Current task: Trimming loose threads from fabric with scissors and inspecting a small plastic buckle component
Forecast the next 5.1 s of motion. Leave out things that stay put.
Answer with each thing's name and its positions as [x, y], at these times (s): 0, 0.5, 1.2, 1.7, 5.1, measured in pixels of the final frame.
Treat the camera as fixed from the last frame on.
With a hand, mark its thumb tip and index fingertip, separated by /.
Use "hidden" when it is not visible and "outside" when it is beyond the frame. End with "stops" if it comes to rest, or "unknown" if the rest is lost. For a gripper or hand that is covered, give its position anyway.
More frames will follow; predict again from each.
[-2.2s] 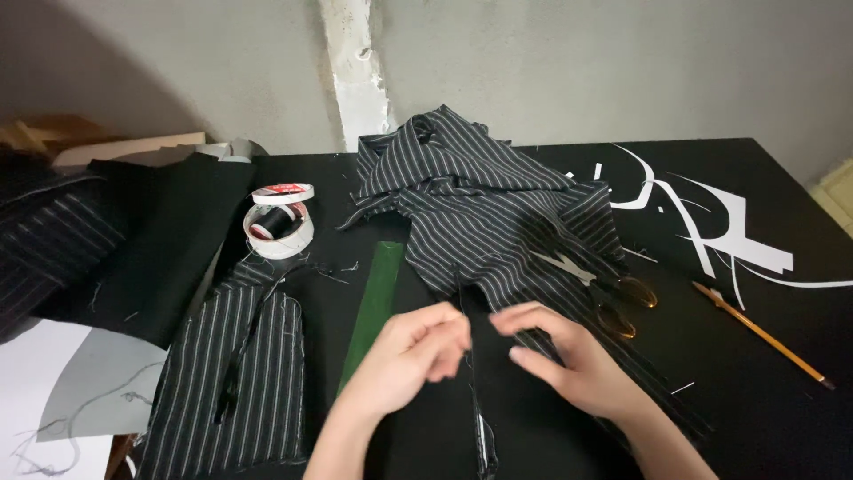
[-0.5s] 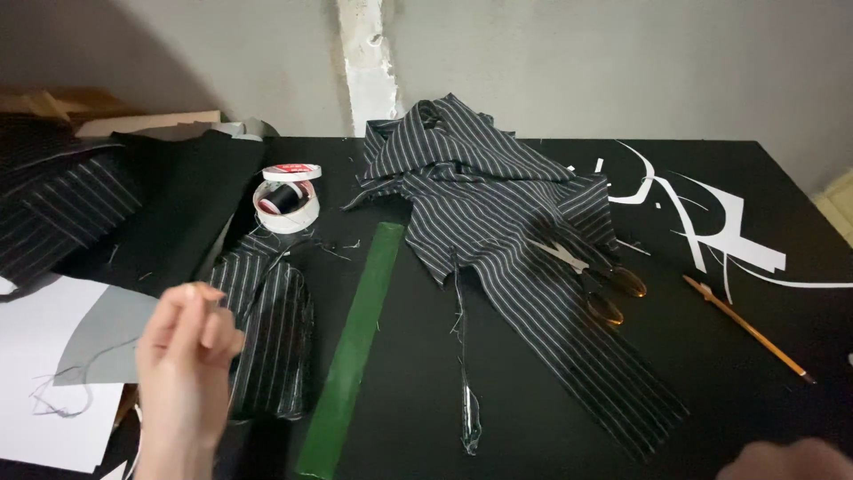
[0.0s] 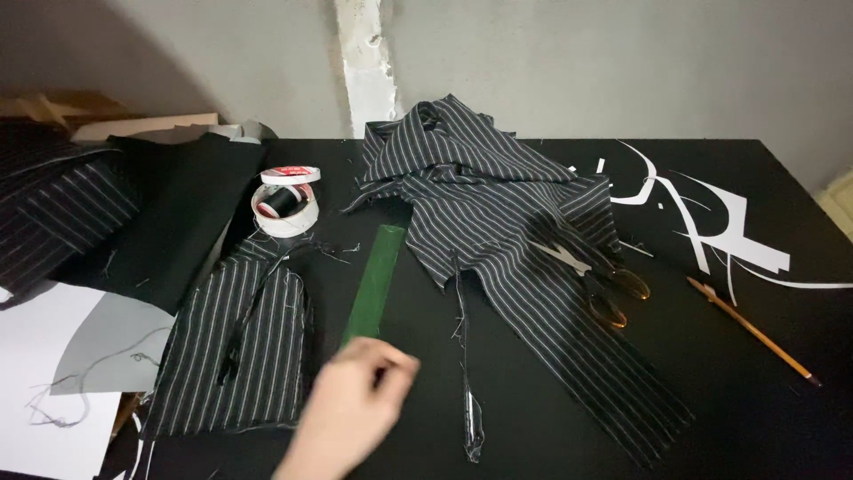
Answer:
narrow dark fabric strap with a shiny end: [469, 393] [483, 361] [490, 331] [484, 337] [473, 352]
left hand: [408, 365]/[405, 370] [481, 376]/[472, 380] [487, 350]/[485, 331] [487, 343]/[483, 340] [517, 395]/[466, 305]

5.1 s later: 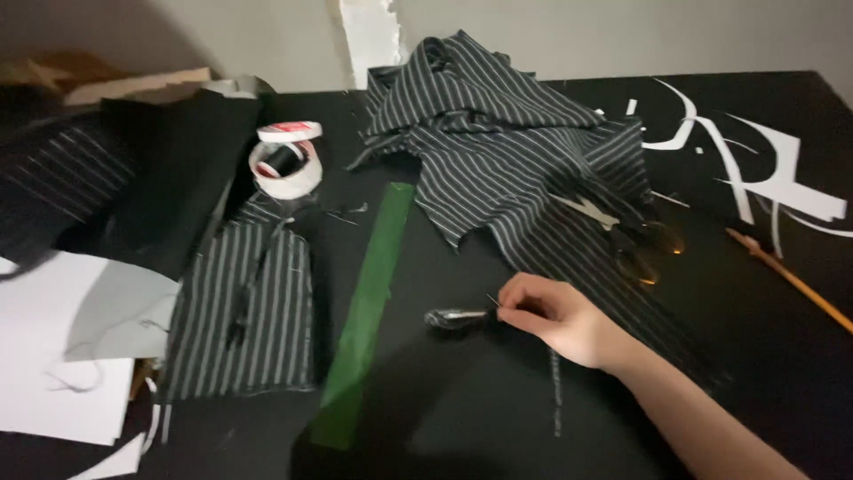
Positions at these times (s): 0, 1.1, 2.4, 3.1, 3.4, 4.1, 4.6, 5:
narrow dark fabric strap with a shiny end: [480, 317] [487, 308] [492, 301] [494, 305] [497, 314] [488, 323] [486, 316] [480, 308]
left hand: [528, 396]/[453, 268] [491, 307]/[495, 292] [475, 301]/[481, 300] [483, 303]/[485, 302] [488, 310]/[489, 311] [497, 328]/[494, 320] [488, 315]/[485, 307] [478, 306]/[467, 297]
right hand: [499, 312]/[505, 322] [523, 298]/[517, 322] [510, 308]/[521, 335] [512, 310]/[533, 336] [522, 316]/[537, 348] [497, 332]/[504, 352] [496, 333]/[498, 352] [490, 328]/[479, 333]

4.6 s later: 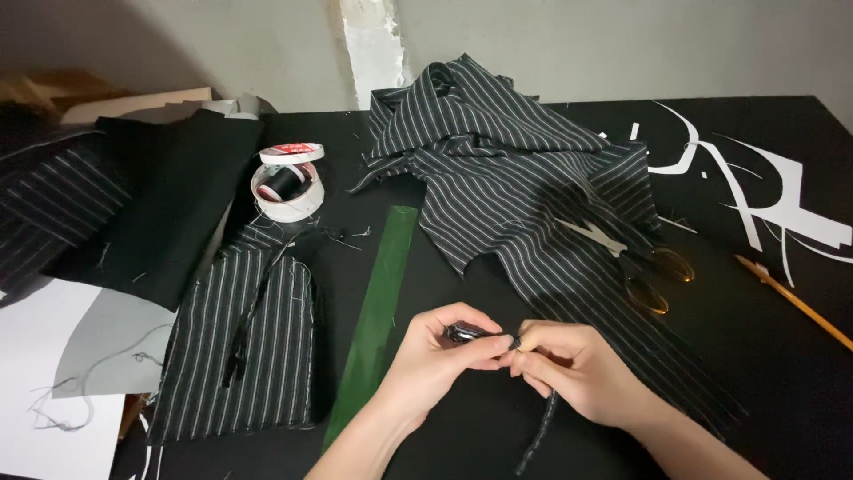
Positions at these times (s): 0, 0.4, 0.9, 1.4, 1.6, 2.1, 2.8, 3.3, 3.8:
narrow dark fabric strap with a shiny end: [504, 341] [497, 333] [487, 334] [476, 344] [475, 349] [494, 359] [505, 380] [499, 391] [486, 378]
left hand: [506, 341]/[503, 333] [496, 331]/[484, 322] [504, 339]/[486, 330] [513, 345]/[489, 345] [518, 356]/[492, 351] [522, 364]/[495, 362] [531, 391]/[504, 379] [520, 403]/[493, 385] [510, 394]/[481, 373]
right hand: [514, 358]/[517, 378] [508, 354]/[497, 359] [511, 349]/[499, 366] [516, 339]/[506, 345] [507, 309]/[499, 319] [564, 108]/[560, 121] [699, 99]/[693, 97] [809, 134]/[809, 112] unknown

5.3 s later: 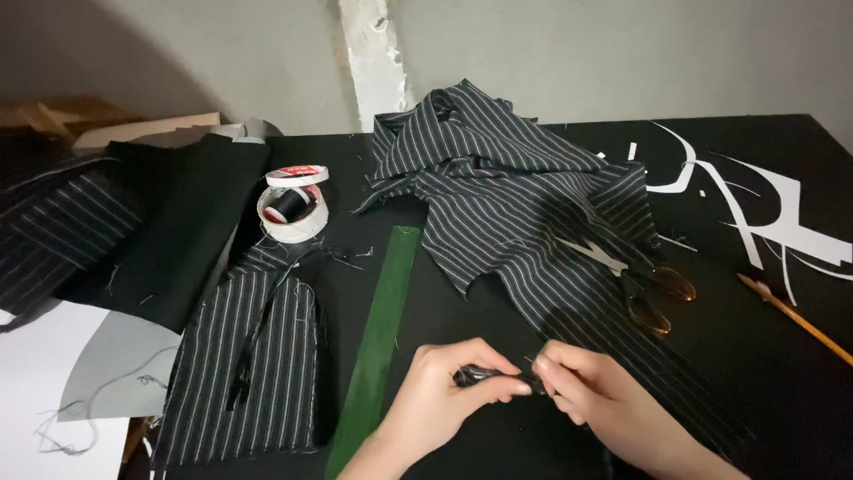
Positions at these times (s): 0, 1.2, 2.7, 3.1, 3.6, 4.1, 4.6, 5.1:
narrow dark fabric strap with a shiny end: [513, 380] [520, 382] [516, 384] [511, 389] [510, 382] [513, 394] [504, 400] [504, 403]
left hand: [525, 390]/[515, 384] [512, 377]/[504, 391] [512, 387]/[503, 390] [514, 389]/[508, 395] [502, 376]/[497, 384] [508, 389]/[503, 398] [517, 402]/[512, 405] [522, 406]/[513, 411]
right hand: [539, 363]/[561, 401] [538, 380]/[560, 401] [529, 385]/[552, 404] [530, 386]/[547, 401] [525, 386]/[528, 402] [532, 394]/[536, 414] [515, 411]/[520, 421] [516, 420]/[524, 427]

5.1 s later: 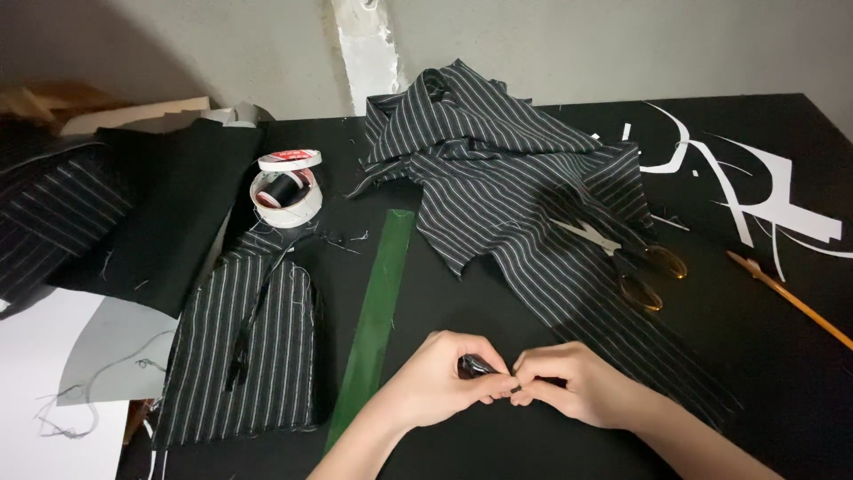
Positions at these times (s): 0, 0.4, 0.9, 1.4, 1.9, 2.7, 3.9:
narrow dark fabric strap with a shiny end: [501, 380] [506, 379] [507, 361] [504, 353] [511, 352] [493, 361] [508, 318]
left hand: [518, 382]/[510, 387] [516, 383]/[508, 386] [509, 361]/[503, 365] [516, 355]/[503, 354] [514, 353]/[499, 348] [526, 360]/[506, 368] [493, 314]/[473, 335]
right hand: [513, 396]/[521, 403] [509, 399]/[528, 404] [516, 382]/[516, 359] [525, 362]/[527, 335] [537, 354]/[531, 360] [552, 387]/[522, 384] [482, 355]/[477, 354]

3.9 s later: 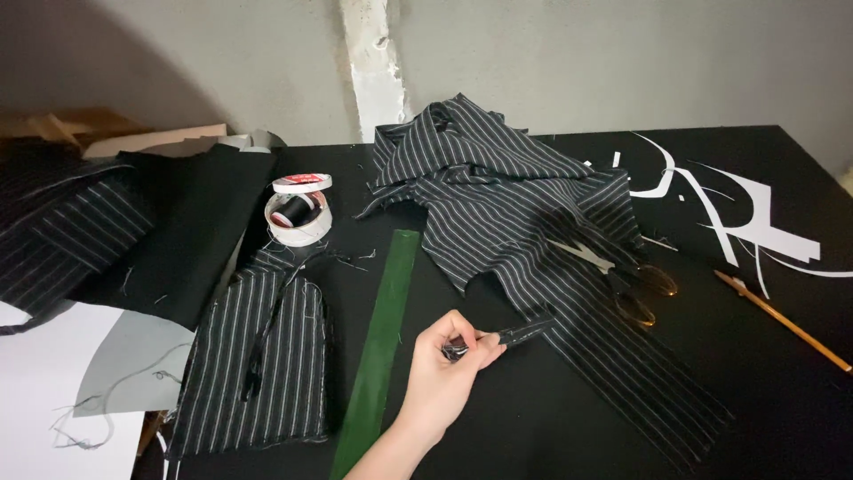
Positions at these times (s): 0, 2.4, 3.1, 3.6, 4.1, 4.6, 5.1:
narrow dark fabric strap with a shiny end: [507, 337] [471, 312] [470, 312] [446, 297] [478, 338] [493, 334] [491, 328]
left hand: [492, 334]/[473, 353] [454, 312]/[439, 331] [452, 312]/[435, 330] [431, 299]/[416, 317] [486, 339]/[460, 352] [486, 345]/[487, 334] [479, 345]/[480, 326]

